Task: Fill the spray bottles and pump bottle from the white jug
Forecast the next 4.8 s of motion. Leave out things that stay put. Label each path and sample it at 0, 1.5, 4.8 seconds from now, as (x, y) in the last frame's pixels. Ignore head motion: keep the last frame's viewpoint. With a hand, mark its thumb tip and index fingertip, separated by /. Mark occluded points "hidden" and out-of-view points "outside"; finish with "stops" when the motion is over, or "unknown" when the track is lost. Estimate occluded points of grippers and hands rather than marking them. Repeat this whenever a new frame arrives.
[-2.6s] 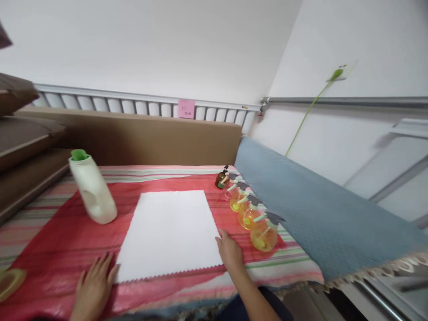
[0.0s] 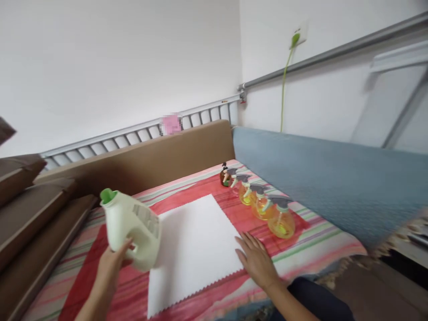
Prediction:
grey and green spray head with tube: (280, 202) (277, 199) (97, 271)
right hand: (238, 250)/(236, 237) (282, 230)/(301, 215) unknown

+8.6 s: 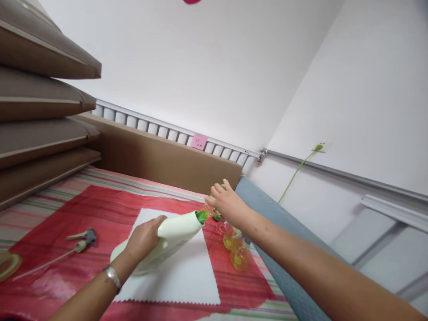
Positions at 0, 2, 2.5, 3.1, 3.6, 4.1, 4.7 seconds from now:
white jug with green spout: (164, 241) (156, 229) stops
ribbed yellow spray bottle: (213, 209) hidden hidden outside (167, 318) (171, 310) (174, 317)
grey and green spray head with tube: (88, 238) (88, 238) (89, 230) (89, 205) (119, 217) (148, 248) (137, 253)
left hand: (155, 232)/(166, 220) (94, 249)/(95, 238) (85, 236)/(89, 235) (89, 221)/(90, 221) (123, 234)/(123, 236) (154, 271)/(157, 250) (147, 270)/(147, 253)

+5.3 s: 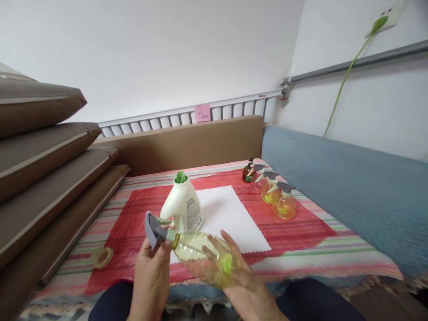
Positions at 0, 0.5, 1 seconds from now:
right hand: (236, 269)/(224, 232) (228, 278)/(215, 239) (220, 275)/(214, 240)

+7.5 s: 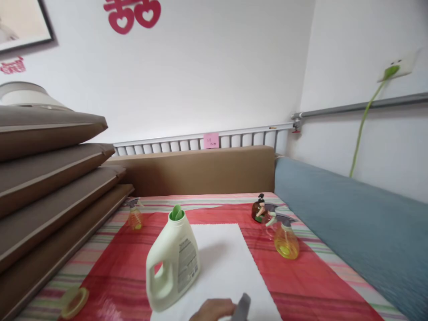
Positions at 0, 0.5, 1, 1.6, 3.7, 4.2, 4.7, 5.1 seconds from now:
white jug with green spout: (174, 261) (174, 261) (174, 261) (174, 261) (174, 261) (173, 258) (185, 259) (196, 259)
smooth yellow spray bottle: hidden hidden hidden outside hidden hidden (290, 299) (284, 247)
grey and green spray head with tube: hidden (174, 312) (174, 298) (181, 284) (125, 259) (137, 261) (161, 241) (179, 226)

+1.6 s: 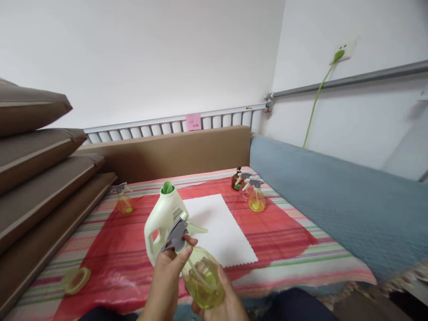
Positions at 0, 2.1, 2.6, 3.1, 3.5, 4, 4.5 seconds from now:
white jug with green spout: (165, 218) (165, 218) (168, 225) (179, 223) (188, 221) stops
smooth yellow spray bottle: (203, 279) hidden hidden (257, 231) (253, 199) (245, 199) (244, 196)
grey and green spray head with tube: (178, 236) (123, 233) (134, 234) (155, 214) (170, 200) stops
left hand: (189, 248)/(190, 238) (121, 231)/(140, 218) (143, 227)/(147, 218) unknown

